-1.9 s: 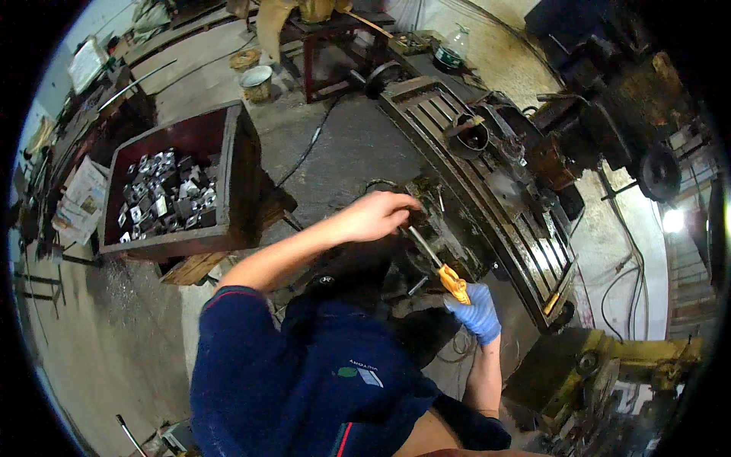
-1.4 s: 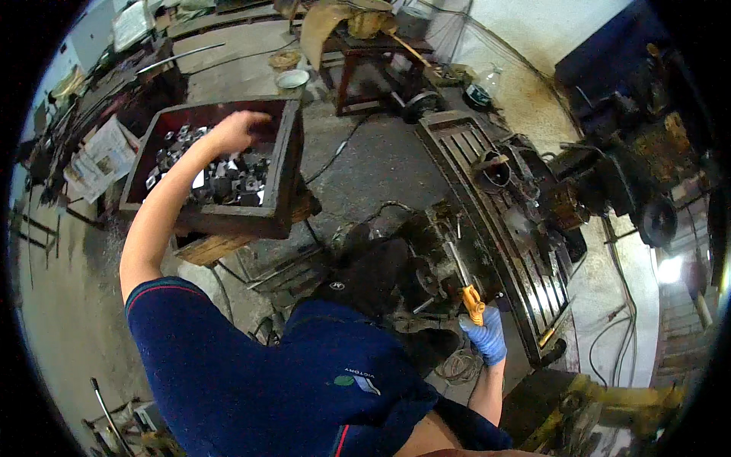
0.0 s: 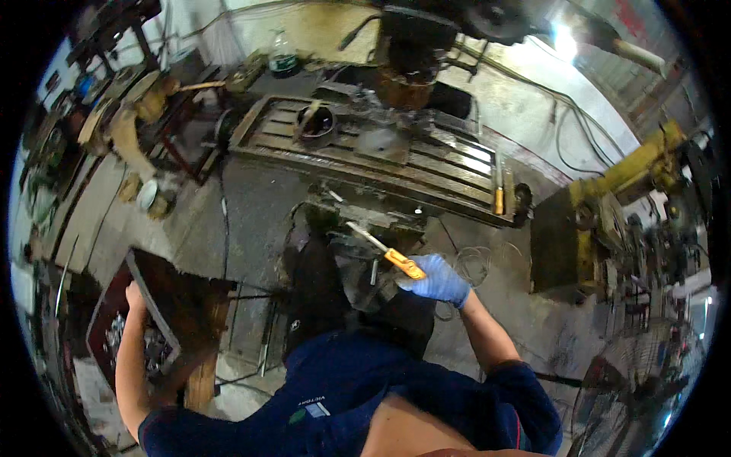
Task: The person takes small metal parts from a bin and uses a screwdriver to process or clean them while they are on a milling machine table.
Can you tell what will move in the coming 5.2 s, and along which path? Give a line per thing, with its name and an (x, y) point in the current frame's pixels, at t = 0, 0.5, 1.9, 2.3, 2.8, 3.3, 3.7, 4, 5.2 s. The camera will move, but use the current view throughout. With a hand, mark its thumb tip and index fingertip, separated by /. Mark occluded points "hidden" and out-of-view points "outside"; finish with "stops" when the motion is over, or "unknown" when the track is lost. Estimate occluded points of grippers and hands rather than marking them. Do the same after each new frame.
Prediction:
yellow-handled screwdriver: (389, 254) (389, 255) (429, 198) (426, 206) stops
small metal block: hidden (131, 284) (379, 148) (390, 133) (397, 126) (395, 125) (392, 125) (396, 125) hidden
long machine feed lever: (611, 45) (611, 45) (611, 45) (611, 45) (611, 45) (611, 45) (587, 100) (575, 109) (563, 103)
left hand: (149, 280)/(145, 277) (137, 284)/(132, 276) (379, 157)/(379, 144) (386, 141)/(389, 131) (395, 133)/(393, 127) (396, 132)/(390, 122) (394, 132)/(387, 123) (395, 132)/(388, 124) (338, 155)/(339, 143)
right hand: (401, 285)/(407, 271) (404, 282)/(415, 276) (423, 215)/(428, 213) (456, 244)/(456, 243) (500, 254)/(497, 253) unknown

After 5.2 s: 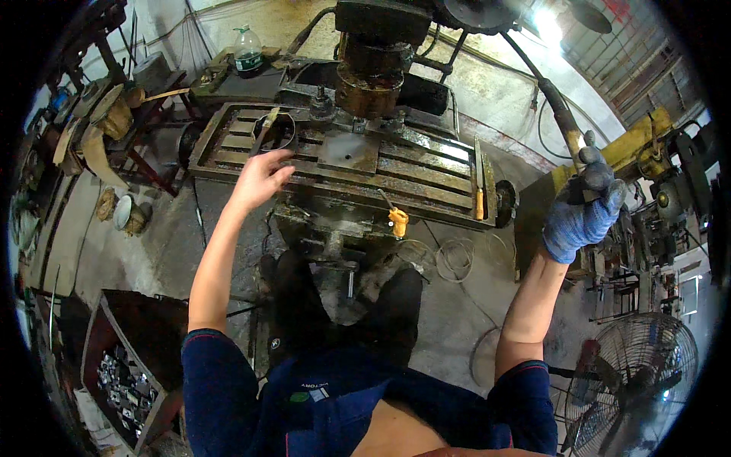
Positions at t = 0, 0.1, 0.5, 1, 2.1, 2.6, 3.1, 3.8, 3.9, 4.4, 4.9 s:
yellow-handled screwdriver: (394, 213) (394, 213) (394, 213) (394, 213) (394, 213) (394, 213) (394, 213) (394, 213) (394, 213) (431, 191) (378, 148)
small metal block: hidden hidden hidden hidden hidden hidden (78, 333) (206, 263) (210, 257) (226, 273) (225, 279)
long machine feed lever: (556, 103) (554, 101) (547, 108) (538, 107) (561, 108) (571, 92) (585, 82) (607, 66) stops
left hand: (292, 169)/(292, 155) (275, 176)/(275, 162) (267, 170)/(266, 154) (119, 228)/(117, 197) (135, 320)/(133, 308) (131, 323)/(127, 314) (87, 339)/(76, 327) (198, 265)/(201, 251) (201, 261)/(204, 250) (217, 263)/(225, 265) (218, 265)/(223, 271)
right hand: (618, 187)/(592, 176) (617, 185)/(590, 175) (601, 190)/(573, 185) (580, 196)/(554, 192) (597, 186)/(577, 164) (617, 157)/(606, 141) (640, 169)/(641, 140) (408, 233)/(404, 232) (399, 226)/(396, 226) (418, 216)/(426, 210) (384, 168)/(403, 168)

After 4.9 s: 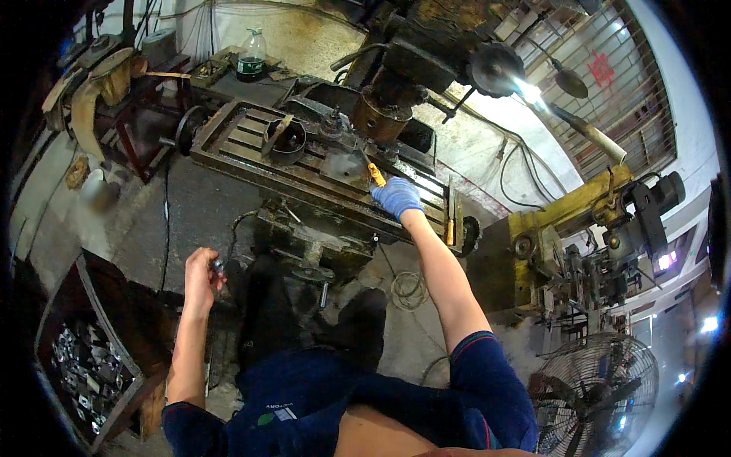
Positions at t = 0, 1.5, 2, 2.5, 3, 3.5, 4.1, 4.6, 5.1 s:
yellow-handled screwdriver: (373, 171) (418, 204) (379, 231) stops
small metal block: (216, 266) (308, 218) (340, 173) (355, 151) (350, 146) (350, 148) (352, 147) (350, 147) hidden
long machine feed lever: (574, 122) (574, 122) (574, 122) (574, 122) (574, 122) (548, 146) (536, 152) stops
left hand: (211, 251)/(215, 258) (307, 237)/(303, 233) (333, 181)/(335, 174) (352, 157)/(354, 152) (347, 153)/(339, 143) (352, 155)/(343, 147) (353, 154)/(343, 148) (349, 155)/(341, 146) (270, 152)/(269, 127)
right hand: (375, 190)/(389, 193) (404, 224)/(408, 225) (370, 242)/(380, 246) (448, 283)/(450, 284) (602, 178)/(601, 161) (594, 193)/(575, 177) (568, 205)/(555, 188) (564, 210)/(551, 195) (569, 212)/(553, 195)

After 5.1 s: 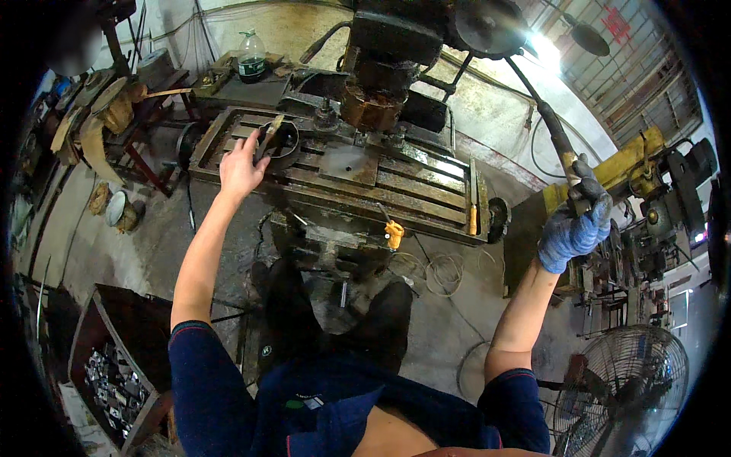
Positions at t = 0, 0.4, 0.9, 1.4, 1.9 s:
small oil brush: (268, 137) (260, 137) (270, 145) (249, 161) (333, 133)
left hand: (263, 158)/(257, 133) (250, 150)/(251, 141) (259, 151)/(262, 143) (232, 178)/(235, 167) (323, 138)/(324, 137)

